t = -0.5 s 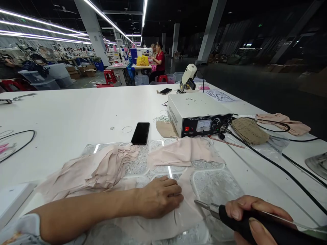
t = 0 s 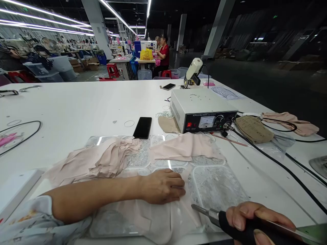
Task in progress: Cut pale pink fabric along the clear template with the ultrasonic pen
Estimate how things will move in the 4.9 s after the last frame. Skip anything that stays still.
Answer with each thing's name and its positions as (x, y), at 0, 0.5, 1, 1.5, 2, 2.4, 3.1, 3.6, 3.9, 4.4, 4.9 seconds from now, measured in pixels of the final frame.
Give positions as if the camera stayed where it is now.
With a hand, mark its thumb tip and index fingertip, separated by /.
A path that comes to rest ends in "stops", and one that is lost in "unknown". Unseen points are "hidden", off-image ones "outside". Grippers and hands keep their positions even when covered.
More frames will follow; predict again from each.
black ultrasonic cutting pen: (261, 221) (262, 222) (256, 190) (258, 192) (263, 205) (258, 203) (251, 201) (245, 193) (241, 189) (241, 183) (255, 196)
left hand: (181, 200)/(183, 194) (182, 196)/(182, 193) (182, 196)/(183, 194) (183, 195)/(183, 195) (182, 196)/(183, 194) (182, 195)/(182, 194) (179, 196)/(180, 195) (178, 196)/(178, 197) (178, 196)/(176, 198) (178, 195)/(177, 196) (179, 195)/(180, 195)

